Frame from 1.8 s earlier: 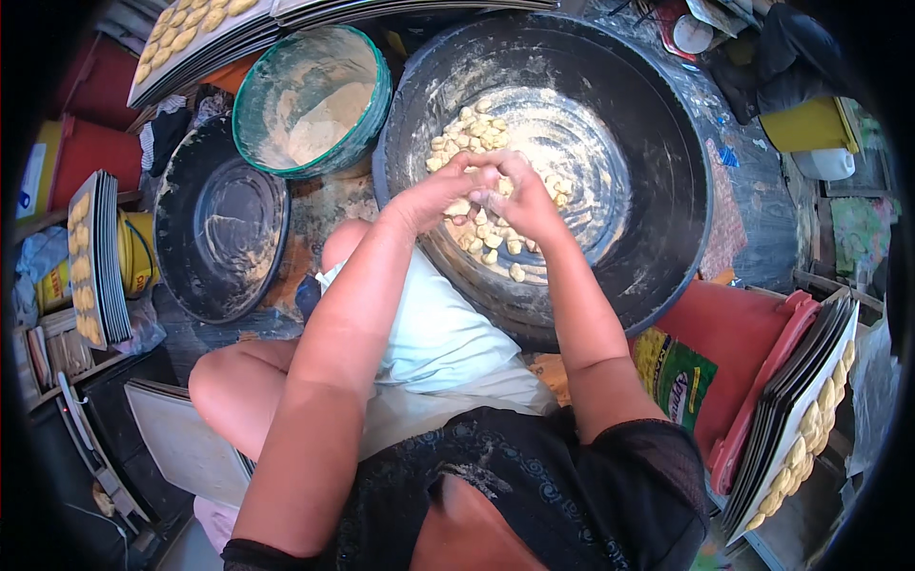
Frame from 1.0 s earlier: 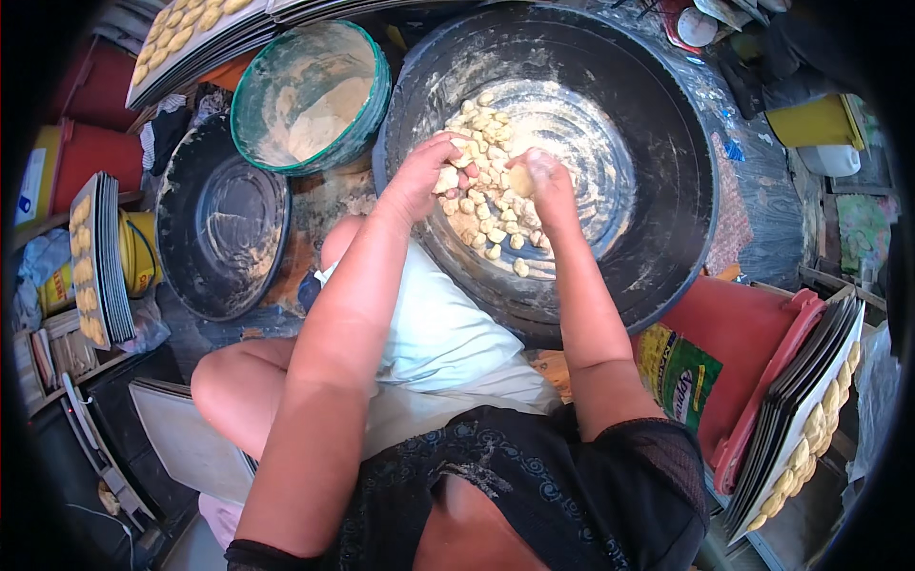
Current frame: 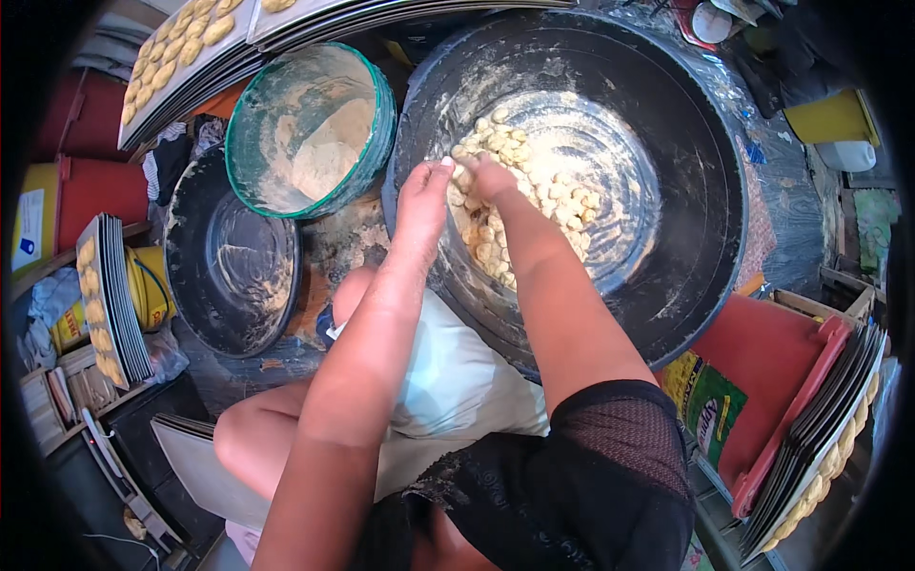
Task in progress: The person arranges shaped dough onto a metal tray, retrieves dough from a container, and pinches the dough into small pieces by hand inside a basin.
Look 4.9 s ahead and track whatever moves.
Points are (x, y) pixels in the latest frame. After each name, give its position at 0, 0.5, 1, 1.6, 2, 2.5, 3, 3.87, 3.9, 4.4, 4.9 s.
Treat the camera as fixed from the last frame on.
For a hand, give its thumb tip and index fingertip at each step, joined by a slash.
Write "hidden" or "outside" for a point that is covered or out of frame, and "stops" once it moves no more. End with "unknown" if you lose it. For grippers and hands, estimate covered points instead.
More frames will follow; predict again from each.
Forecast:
pale yellow dough pieces: (486, 178) (527, 165) (499, 201) (498, 233) (497, 229) (485, 222) (493, 213) (499, 218) (498, 217) (495, 219) (513, 252)
left hand: (447, 162)/(452, 170) (503, 157)/(495, 147) (481, 194)/(498, 167) (519, 235)/(523, 194) (496, 242)/(520, 210) (481, 204)/(509, 190) (491, 205)/(498, 177) (497, 198)/(511, 181) (498, 198)/(509, 179) (484, 183)/(507, 184) (506, 252)/(512, 187)
right hand: (477, 193)/(463, 158) (538, 191)/(539, 132) (548, 203)/(542, 170) (550, 227)/(551, 212) (574, 206)/(563, 193) (516, 264)/(513, 239) (546, 235)/(563, 208) (539, 215)/(538, 198) (553, 204)/(546, 196) (591, 206)/(587, 194) (520, 265)/(504, 237)

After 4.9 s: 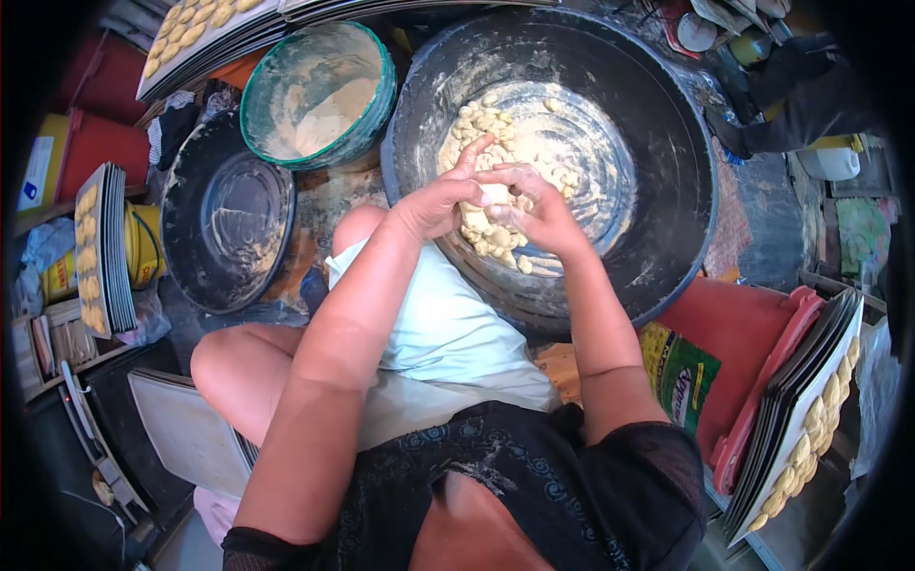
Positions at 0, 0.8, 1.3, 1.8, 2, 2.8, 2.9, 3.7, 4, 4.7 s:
pale yellow dough pieces: (492, 196) (490, 201) (509, 216) (523, 189) (514, 195) (493, 183) (495, 187) (511, 164) stops
left hand: (485, 191)/(494, 146) (501, 170)/(512, 166) (499, 175)/(506, 168) (511, 152)/(496, 148) (501, 138)/(494, 144) (458, 109)/(454, 113) (465, 111)/(461, 116) (503, 145)/(518, 129) (503, 151)/(528, 130) (509, 129)/(529, 145)
right hand: (498, 206)/(484, 181) (527, 197)/(528, 184) (556, 191)/(549, 183) (487, 234)/(476, 217) (486, 234)/(479, 209) (473, 203)/(463, 186) (488, 204)/(482, 188) (534, 173)/(534, 147) (560, 151)/(570, 131) (533, 160)/(546, 135)

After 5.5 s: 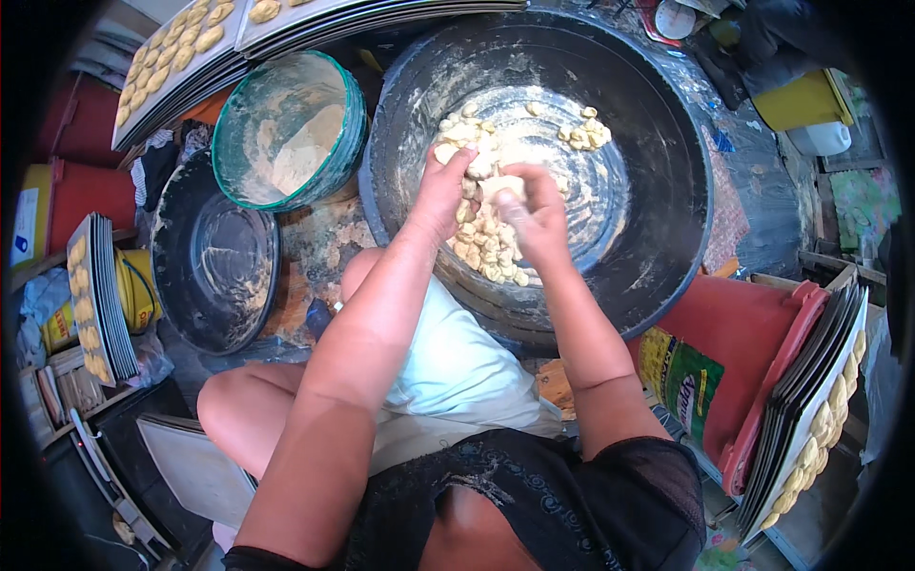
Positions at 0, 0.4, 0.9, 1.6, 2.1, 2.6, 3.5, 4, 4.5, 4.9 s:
pale yellow dough pieces: (483, 177) (489, 171) (493, 165) (492, 198) (484, 189) (502, 175) (486, 194) (483, 191) (476, 201) (488, 215)
left hand: (467, 146)/(462, 141) (471, 152)/(483, 154) (484, 150)/(485, 143) (502, 175)/(506, 180) (466, 152)/(465, 136) (508, 173)/(509, 173) (489, 157)/(509, 163) (493, 159)/(496, 167) (461, 133)/(490, 152) (432, 123)/(466, 151)
right hand: (491, 200)/(494, 173) (521, 177)/(531, 163) (517, 167)/(517, 154) (491, 175)/(496, 154) (510, 209)/(498, 165) (544, 163)/(551, 146) (495, 195)/(504, 159) (534, 163)/(531, 156) (510, 187)/(510, 172) (495, 194)/(498, 183)

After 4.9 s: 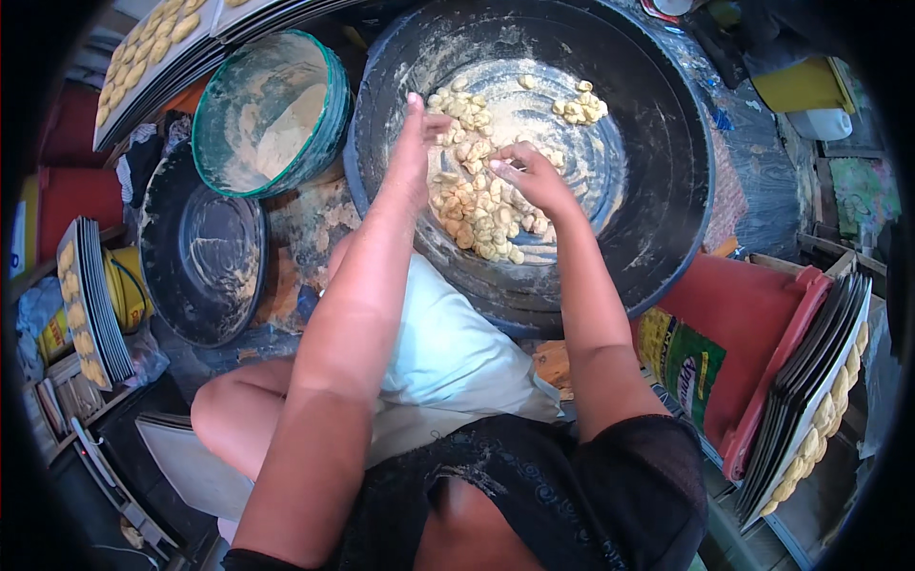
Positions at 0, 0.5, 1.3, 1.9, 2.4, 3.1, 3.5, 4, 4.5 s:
pale yellow dough pieces: (483, 193) (484, 172) (481, 137) (475, 154) (483, 176) (501, 203) (496, 192) (490, 174) (477, 131)
left hand: (421, 98)/(459, 127) (417, 98)/(439, 111) (472, 128)/(472, 117) (473, 123)/(483, 113) (463, 112)/(470, 129) (424, 106)/(432, 115) (438, 103)/(440, 109) (423, 103)/(426, 103) (472, 124)/(474, 114)
right hand: (490, 171)/(493, 159) (459, 203)/(452, 185) (489, 158)/(503, 117) (486, 140)/(483, 121) (513, 121)/(503, 124) (503, 252)/(507, 240) (483, 254)/(498, 248) (454, 202)/(446, 191) (491, 135)/(491, 117)

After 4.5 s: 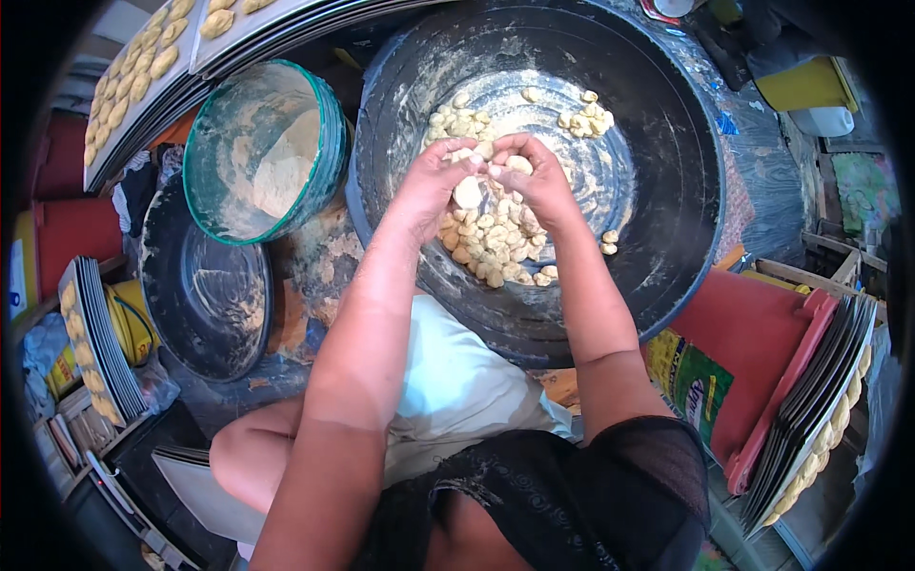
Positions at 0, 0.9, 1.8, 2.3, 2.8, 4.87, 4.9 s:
pale yellow dough pieces: (480, 168) (466, 183) (467, 180) (475, 206) (496, 193) (461, 160) (460, 163)
left hand: (475, 162)/(476, 148) (403, 143)/(399, 131) (462, 163)/(463, 157) (428, 149)/(425, 136) (493, 192)/(485, 174) (437, 138)/(451, 142) (434, 138)/(450, 142)
right hand: (496, 173)/(495, 152) (451, 130)/(486, 116) (458, 183)/(461, 155) (489, 170)/(492, 160) (485, 197)/(485, 171) (475, 153)/(471, 134) (479, 147)/(475, 134)

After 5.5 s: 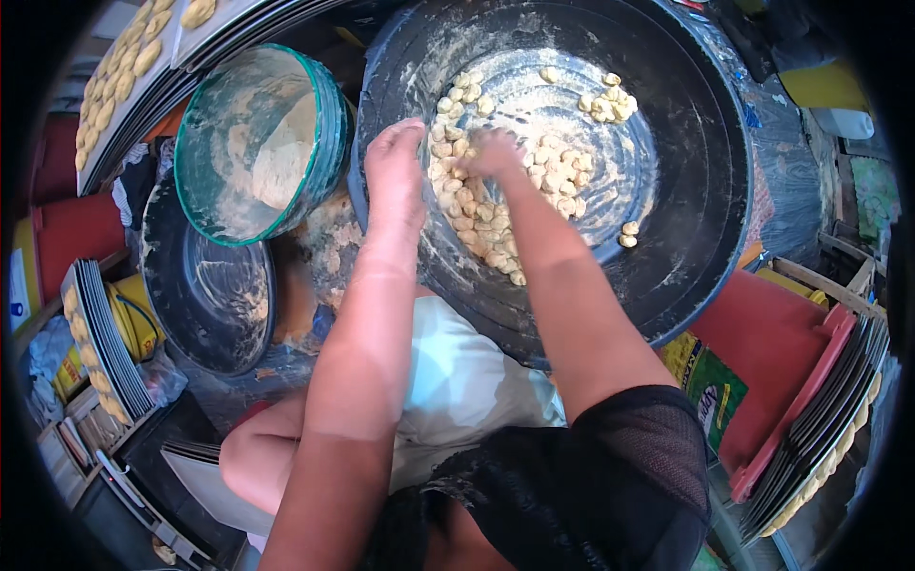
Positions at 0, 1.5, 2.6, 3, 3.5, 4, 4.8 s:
pale yellow dough pieces: (489, 183) (484, 152) (507, 192) (526, 200) (483, 147) (511, 162) (515, 173)
left hand: (422, 129)/(429, 123) (487, 138)/(489, 122) (445, 138)/(443, 133) (465, 129)/(464, 124) (437, 132)/(442, 129) (452, 126)/(458, 124) (457, 128)/(464, 124)
right hand: (460, 164)/(480, 135) (505, 144)/(506, 107) (449, 180)/(453, 177) (590, 232)/(591, 255) (498, 106)/(476, 107) (458, 155)/(472, 127) (467, 220)/(474, 205)

